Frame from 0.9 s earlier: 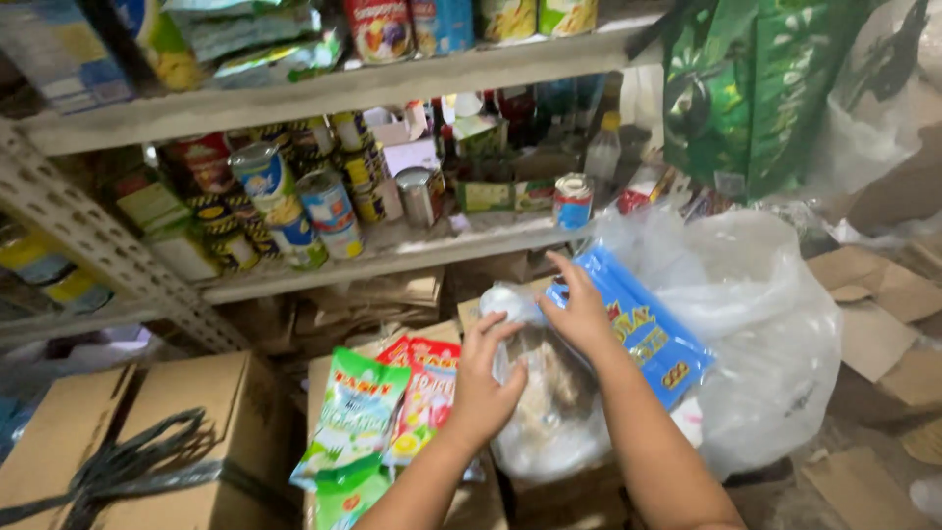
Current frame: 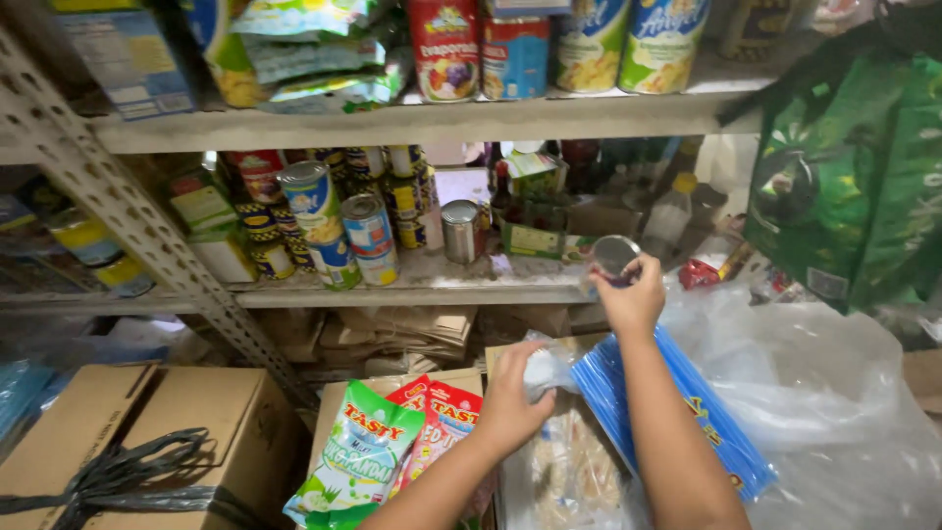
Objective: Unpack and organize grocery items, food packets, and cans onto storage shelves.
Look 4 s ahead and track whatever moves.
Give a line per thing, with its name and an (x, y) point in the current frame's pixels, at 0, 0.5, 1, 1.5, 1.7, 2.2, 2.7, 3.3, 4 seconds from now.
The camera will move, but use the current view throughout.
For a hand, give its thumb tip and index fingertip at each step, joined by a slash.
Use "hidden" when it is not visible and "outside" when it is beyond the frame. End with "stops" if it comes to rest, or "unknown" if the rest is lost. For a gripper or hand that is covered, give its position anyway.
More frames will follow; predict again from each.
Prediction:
blue and red milk can: (612, 265) (398, 369) (289, 395) (270, 419) (243, 452) outside outside outside outside
blue and red milk can: (367, 227) (367, 227) (346, 208) (344, 225) (378, 324) outside outside hidden hidden
left hand: (550, 392)/(541, 344) (447, 388)/(393, 333) (360, 404)/(295, 363) (351, 421)/(275, 383) (335, 448)/(267, 398) outside outside outside outside
right hand: (594, 274)/(630, 265) (435, 373)/(441, 327) (342, 231)/(354, 187) (345, 238)/(390, 205) (405, 287)/(369, 289) (170, 460)/(102, 506) outside outside outside

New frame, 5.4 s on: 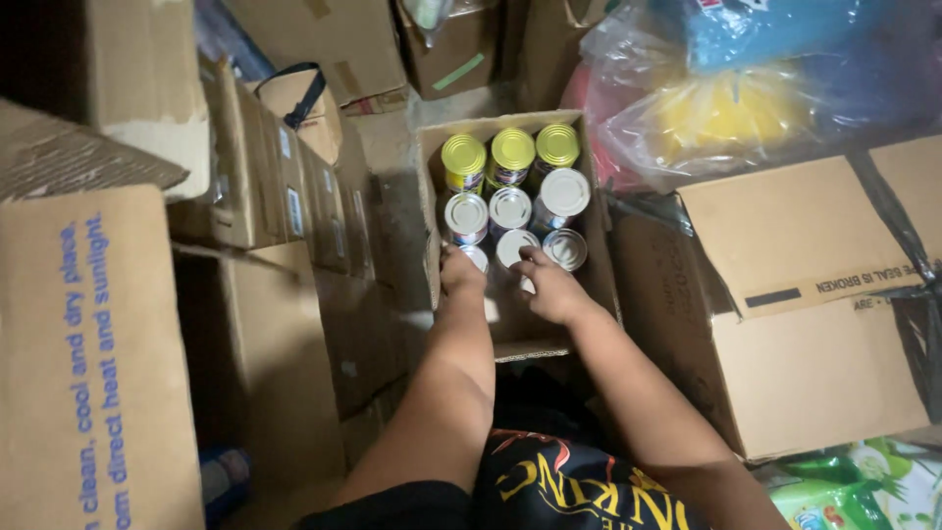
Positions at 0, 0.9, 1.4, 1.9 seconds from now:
blue and red milk can: (469, 264) (699, 470) hidden hidden
left hand: (480, 267)/(451, 248) (939, 363)/outside outside outside
right hand: (519, 296)/(511, 268) outside outside outside

